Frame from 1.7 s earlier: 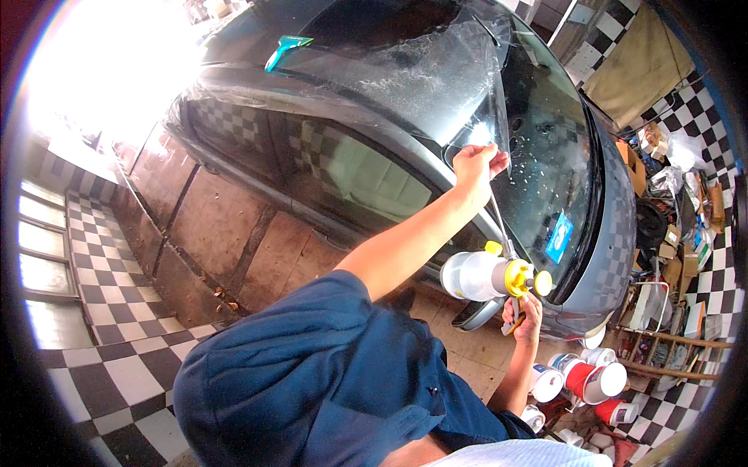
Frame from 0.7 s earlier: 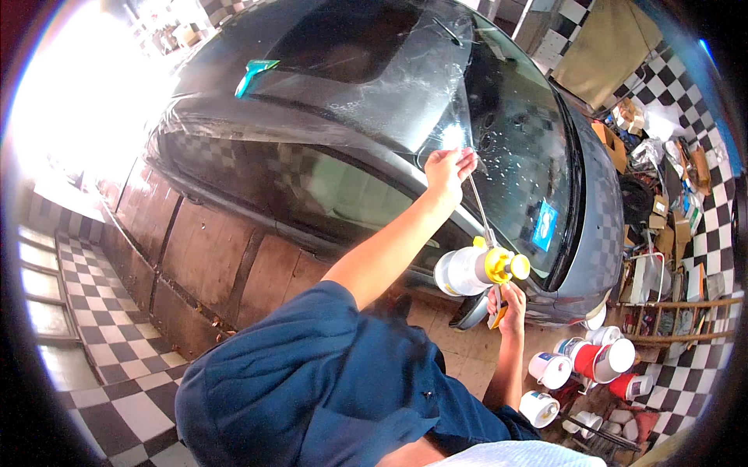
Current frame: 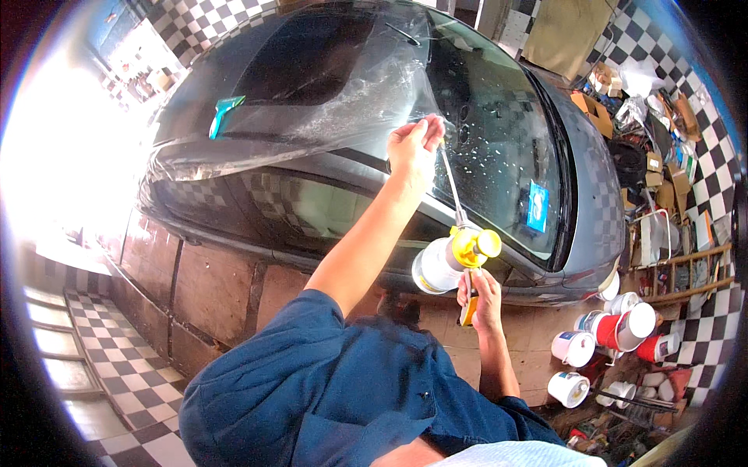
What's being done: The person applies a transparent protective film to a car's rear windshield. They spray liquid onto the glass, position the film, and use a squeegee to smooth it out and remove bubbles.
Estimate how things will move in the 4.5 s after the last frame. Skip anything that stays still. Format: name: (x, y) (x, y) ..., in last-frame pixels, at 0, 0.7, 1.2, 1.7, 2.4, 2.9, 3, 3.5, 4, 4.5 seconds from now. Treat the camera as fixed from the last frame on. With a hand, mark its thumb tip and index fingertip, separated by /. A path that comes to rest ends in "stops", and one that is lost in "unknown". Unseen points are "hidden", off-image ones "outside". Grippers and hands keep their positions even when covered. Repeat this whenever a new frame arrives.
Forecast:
white pump sprayer with yellow top: (453, 256) (418, 246) (427, 241) (422, 235) (427, 230) (418, 233) (419, 235) (419, 227) (417, 224) (414, 238)
transparent protective film sheet: (351, 111) (367, 103) (388, 92) (380, 98) (377, 108) (367, 102) (366, 101) (356, 96) (353, 92) (350, 98)
left hand: (422, 121)/(415, 124) (410, 87)/(409, 90) (417, 101)/(419, 102) (425, 115)/(428, 114) (428, 130)/(431, 131) (430, 127)/(429, 131) (429, 127)/(429, 132) (429, 114)/(427, 122) (431, 106)/(429, 116) (433, 118)/(433, 126)
right hand: (476, 271)/(468, 278) (414, 261)/(407, 271) (419, 253)/(413, 265) (419, 250)/(413, 260) (428, 239)/(422, 251) (424, 245)/(419, 256) (428, 245)/(422, 256) (429, 238)/(424, 250) (430, 234)/(424, 245) (432, 249)/(429, 260)

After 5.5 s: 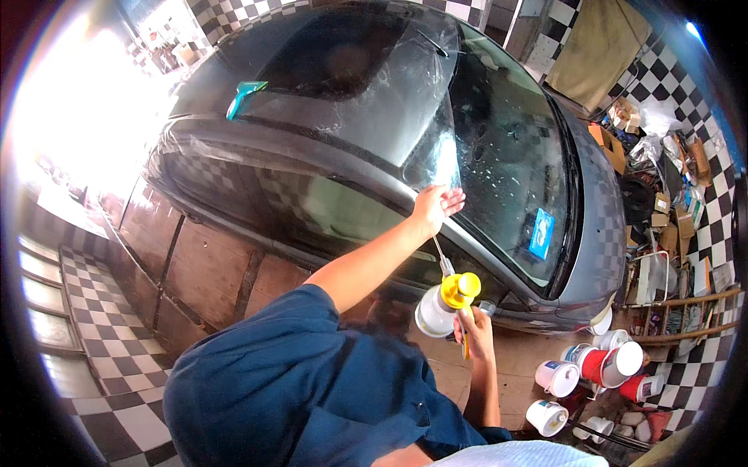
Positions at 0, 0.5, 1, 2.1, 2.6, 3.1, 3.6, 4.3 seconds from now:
white pump sprayer with yellow top: (445, 304) (459, 344) (460, 341) (463, 349) (464, 356) (457, 344) (452, 333) (443, 298)
transparent protective film sheet: (360, 112) (364, 119) (364, 119) (364, 119) (364, 119) (371, 113) (377, 116) (379, 113)
left hand: (445, 184)/(448, 191) (483, 349)/(480, 337) (491, 359)/(499, 351) (469, 258)/(458, 243) (416, 198)/(404, 209) (415, 193)/(417, 194) (439, 171)/(440, 173) (451, 144)/(450, 147)
right hand: (461, 311)/(458, 319) (460, 351)/(466, 353) (459, 357)/(464, 353) (464, 366)/(468, 368) (464, 371)/(467, 375) (457, 361)/(461, 362) (471, 350)/(458, 352) (457, 320)/(449, 321)

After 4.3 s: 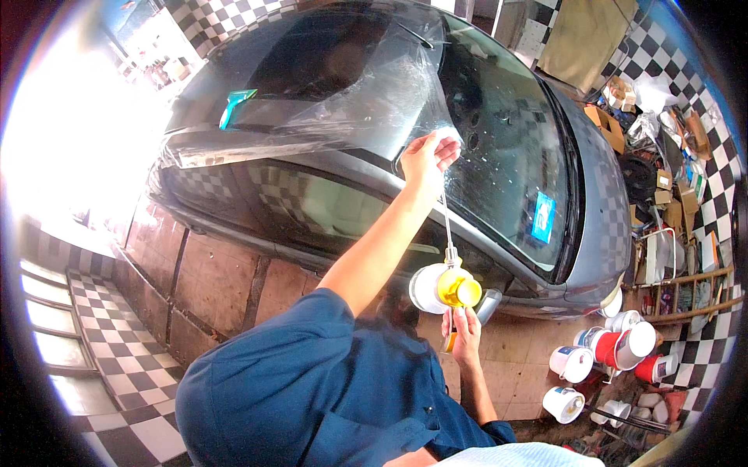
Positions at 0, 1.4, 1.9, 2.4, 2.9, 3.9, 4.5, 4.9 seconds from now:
white pump sprayer with yellow top: (443, 288) (417, 233) (429, 219) (427, 207) (428, 203) (371, 206) (367, 212) (374, 223)
transparent protective film sheet: (356, 107) (320, 99) (317, 92) (316, 89) (311, 88) (295, 100) stops
left hand: (437, 133)/(437, 136) (439, 108)/(445, 113) (439, 98)/(444, 104) (435, 89)/(442, 94) (438, 86)/(444, 91) (442, 87)/(448, 93) (444, 105)/(451, 110) (446, 116)/(452, 120)
right hand: (459, 309)/(451, 311) (432, 242)/(423, 252) (445, 226)/(435, 237) (446, 211)/(433, 223) (449, 203)/(435, 215) (401, 209)/(394, 218) (397, 214)/(389, 215) (403, 230)/(398, 236)

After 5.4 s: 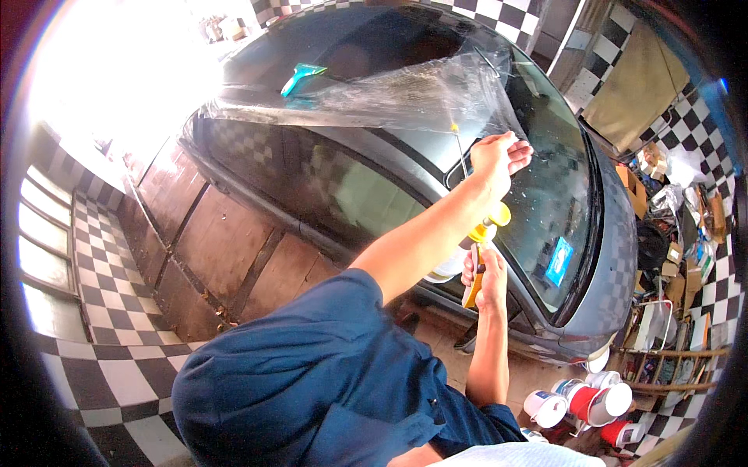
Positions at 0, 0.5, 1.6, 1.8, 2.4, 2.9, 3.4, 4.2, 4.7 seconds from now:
white pump sprayer with yellow top: (465, 243) (471, 259) (450, 275) (447, 266) (471, 264) (482, 264) (480, 255) (488, 299) (548, 334)
transparent protective film sheet: (415, 98) (418, 105) (406, 97) (402, 96) (409, 98) (411, 100) (415, 100) (418, 121) (446, 134)
left hand: (510, 133)/(513, 138) (508, 145)/(510, 149) (515, 138)/(518, 145) (516, 135)/(519, 142) (512, 142)/(515, 147) (507, 147)/(510, 152) (511, 136)/(513, 142) (498, 168)/(501, 173) (479, 185)/(479, 188)
right hand: (484, 248)/(472, 253) (495, 266)/(485, 273) (474, 277)/(469, 288) (469, 269)/(465, 278) (498, 276)/(489, 283) (507, 277)/(496, 283) (503, 271)/(493, 276) (506, 312)/(497, 319) (560, 345)/(558, 350)

